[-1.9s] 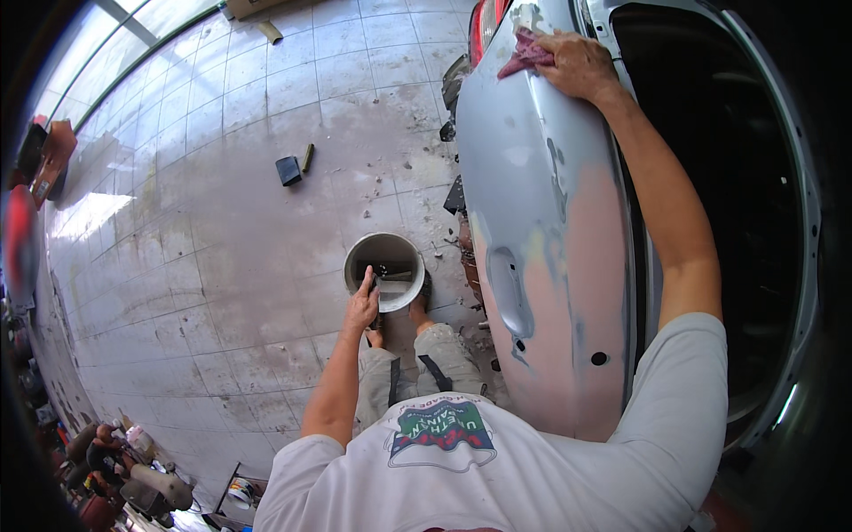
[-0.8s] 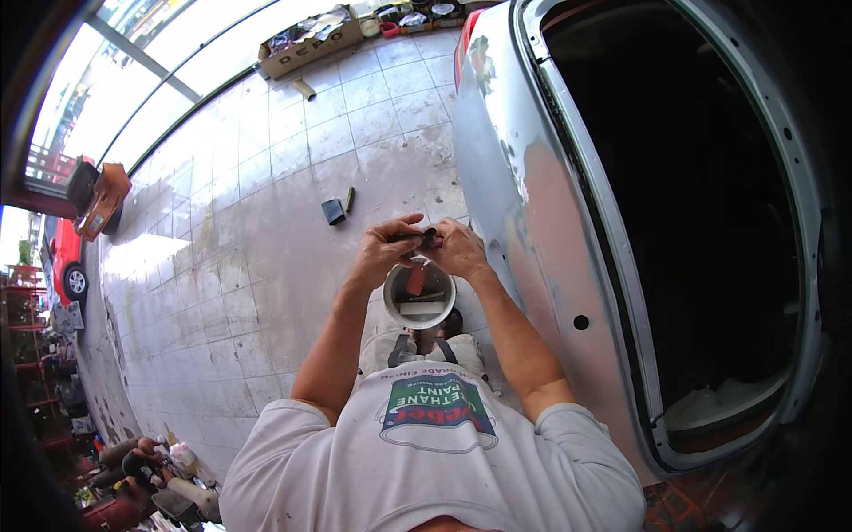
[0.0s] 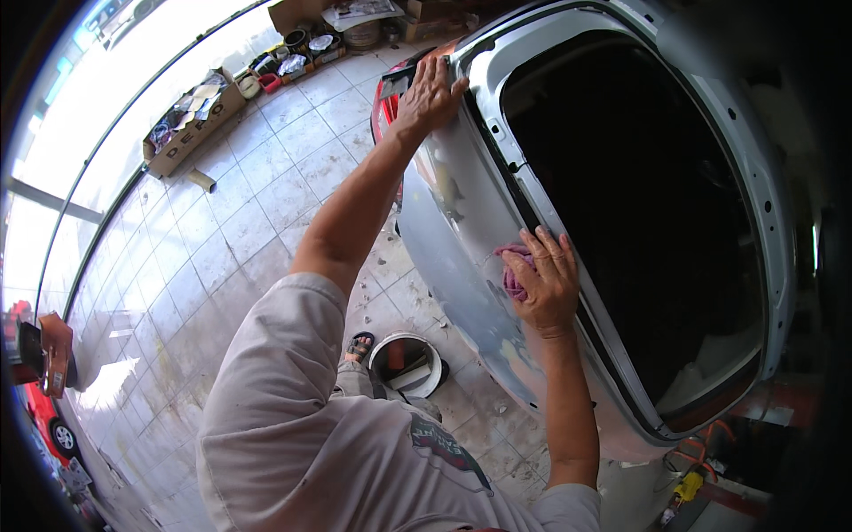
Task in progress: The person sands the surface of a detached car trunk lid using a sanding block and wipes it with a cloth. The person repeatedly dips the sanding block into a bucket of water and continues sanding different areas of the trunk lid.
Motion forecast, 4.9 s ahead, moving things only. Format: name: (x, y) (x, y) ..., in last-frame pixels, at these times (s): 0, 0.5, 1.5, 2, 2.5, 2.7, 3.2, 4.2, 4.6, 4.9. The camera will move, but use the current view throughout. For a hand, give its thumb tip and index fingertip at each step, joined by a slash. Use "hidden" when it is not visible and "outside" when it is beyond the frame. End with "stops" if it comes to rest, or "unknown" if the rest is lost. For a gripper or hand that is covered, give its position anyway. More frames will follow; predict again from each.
pink cloth: (515, 271) (521, 270) (517, 268) (531, 219) (528, 246) (578, 392) (546, 487) (510, 498) (517, 494) (529, 489)
black sandpaper sheet: (398, 82) (421, 119) (409, 78) (478, 189) (477, 169) (499, 220) (580, 351) (668, 421) (683, 420) (663, 398)
left hand: (467, 82)/(438, 58) (493, 142)/(463, 104) (476, 100)/(450, 67) (516, 257)/(529, 229) (495, 219)/(508, 206) (528, 271)/(538, 248) (575, 383)/(595, 371) (628, 439)/(658, 432) (636, 440)/(667, 432) (643, 450)/(672, 431)
right hand: (513, 268)/(509, 253) (520, 271)/(518, 252) (511, 270)/(514, 252) (523, 213)/(532, 202) (515, 246)/(533, 240) (568, 388)/(580, 382) (544, 487)/(548, 483) (508, 495)/(512, 493) (516, 492)/(519, 490) (532, 485)/(536, 483)

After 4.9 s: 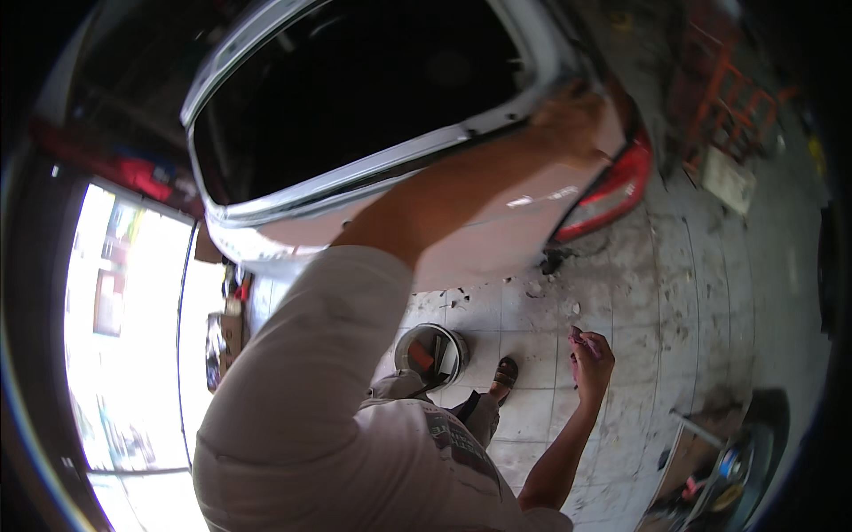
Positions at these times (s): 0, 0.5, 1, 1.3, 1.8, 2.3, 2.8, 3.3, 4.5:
pink cloth: (579, 348) (561, 377) (429, 304) (375, 328) (350, 316) (364, 323) (365, 318) (485, 203) (474, 214)
black sandpaper sheet: (439, 126) (293, 211) (425, 286) (357, 306) (332, 308) (348, 299) (338, 311) (339, 205) (451, 183)
left hand: (602, 161)/(594, 106) (347, 244)/(329, 209) (396, 295)/(402, 285) (343, 319)/(341, 291) (325, 323)/(329, 306) (333, 321)/(336, 301) (326, 322)/(328, 290) (328, 207)/(337, 197) (432, 189)/(438, 176)
right hand: (576, 343)/(581, 335) (556, 376)/(559, 370) (409, 304)/(417, 288) (364, 318)/(369, 314) (327, 319)/(344, 299) (348, 310)/(362, 302) (347, 316)/(357, 307) (457, 215)/(502, 178) (446, 228)/(488, 181)

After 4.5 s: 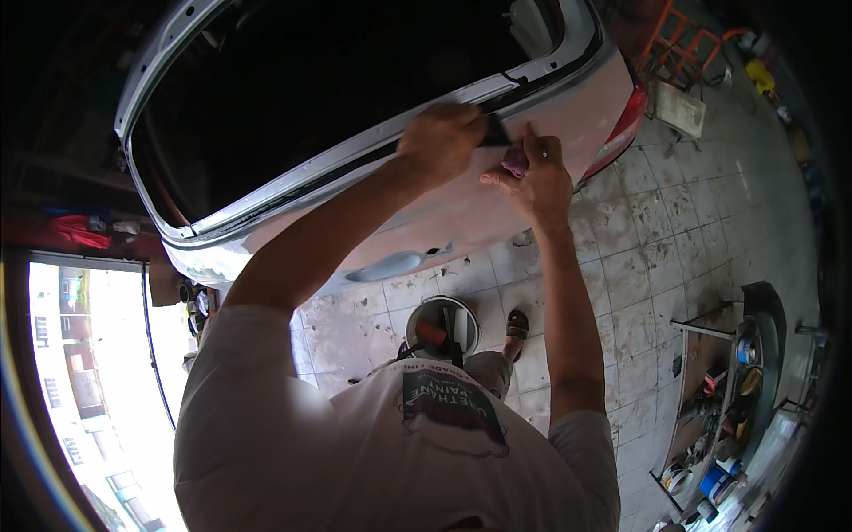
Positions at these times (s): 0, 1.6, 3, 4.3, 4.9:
pink cloth: (515, 161) (562, 141) (620, 265) (436, 188) (429, 167)
black sandpaper sheet: (491, 130) (400, 175) (498, 130) (193, 247) (169, 243)
left hand: (470, 138)/(474, 125) (376, 175)/(394, 156) (478, 127)/(487, 124) (208, 242)/(212, 236) (191, 244)/(191, 238)
right hand: (486, 180)/(525, 126) (529, 131)/(557, 107) (627, 248)/(629, 236) (424, 158)/(431, 138) (406, 173)/(427, 151)

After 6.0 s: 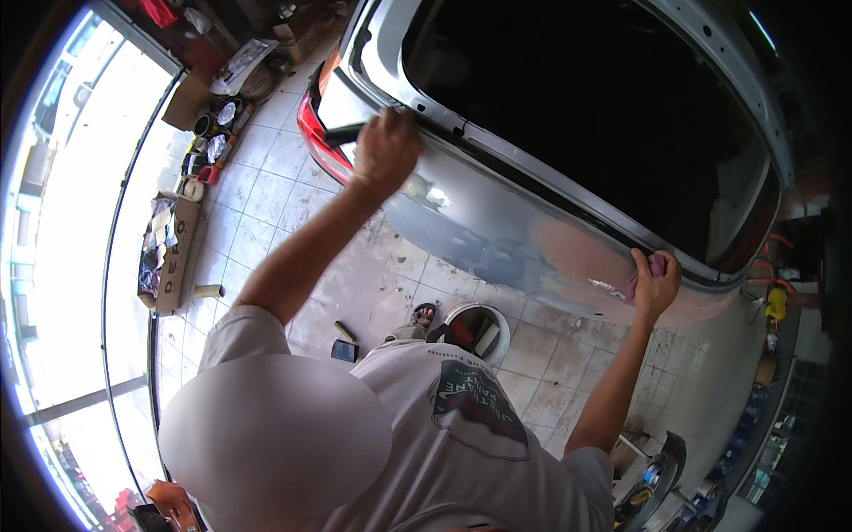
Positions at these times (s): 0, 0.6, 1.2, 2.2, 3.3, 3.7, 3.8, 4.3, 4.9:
pink cloth: (650, 271) (531, 436) (592, 366) (475, 343) (515, 345) (511, 346) (509, 354) (540, 360) (527, 350)
black sandpaper sheet: (346, 134) (485, 165) hidden (465, 346) (491, 375) (459, 368) (469, 372) (515, 355) (502, 343)
red-faced wooden sanding block: (461, 332) (461, 332) (461, 332) (461, 332) (461, 332) (461, 332) (461, 332) (461, 332) (475, 347)
left hand: (413, 140)/(408, 134) (472, 160)/(491, 167) (706, 280)/(704, 276) (477, 349)/(466, 340) (511, 373)/(510, 367) (457, 361)/(454, 359) (463, 362)/(464, 359) (475, 331)/(464, 331) (484, 349)/(468, 339)
right hand: (634, 249)/(656, 255) (536, 426)/(535, 431) (589, 363)/(592, 365) (514, 373)/(514, 366) (497, 318)/(484, 332) (493, 344)/(487, 339) (492, 359)/(487, 348) (521, 358)/(526, 357) (509, 345)/(508, 344)

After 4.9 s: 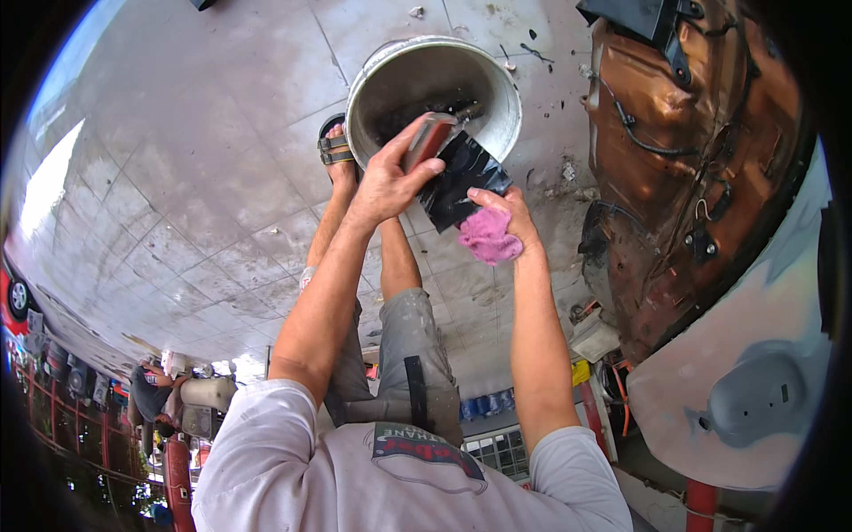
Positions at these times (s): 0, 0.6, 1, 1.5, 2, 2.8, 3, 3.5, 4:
pink cloth: (489, 235) (468, 201) (443, 147) (608, 218) hidden hidden hidden hidden hidden
black sandpaper sheet: (462, 180) (408, 182) (374, 166) (326, 149) (748, 138) hidden hidden hidden hidden
red-faced wooden sanding block: (426, 142) (390, 155) (365, 124) (310, 111) (738, 119) hidden hidden hidden hidden
left hand: (435, 161)/(423, 112) (385, 171)/(408, 164) (340, 170)/(391, 136) (295, 157)/(321, 115) (755, 148)/(713, 42) unknown
right hand: (471, 196)/(467, 189) (422, 185)/(446, 176) (404, 159)/(417, 126) (401, 121)/(407, 111) unknown

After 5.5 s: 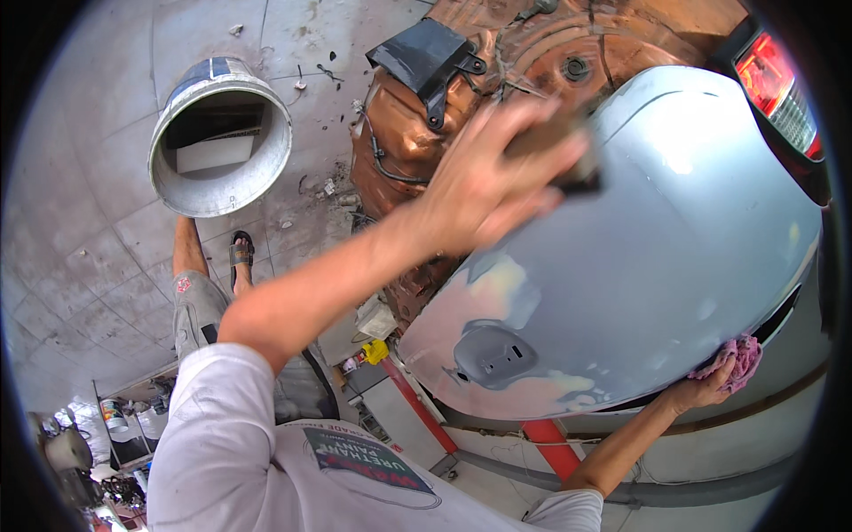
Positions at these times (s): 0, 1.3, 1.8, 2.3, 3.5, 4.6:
pink cloth: (731, 362) (737, 354) (736, 352) (737, 351) (733, 346) (734, 344)
black sandpaper sheet: (580, 176) (566, 184) (562, 181) (509, 209) (660, 104) (475, 238)
red-faced wooden sanding block: (549, 142) (532, 150) (528, 150) (475, 199) (625, 62) (460, 218)
left hand: (544, 212)/(581, 157) (530, 219)/(563, 170) (533, 214)/(556, 158) (508, 227)/(516, 178) (606, 138)/(650, 94) (479, 251)/(487, 205)
right hand: (735, 362)/(743, 346) (741, 351)/(750, 334) (738, 351)/(748, 334) (739, 351)/(749, 335) (733, 347)/(747, 334) (738, 341)/(749, 327)

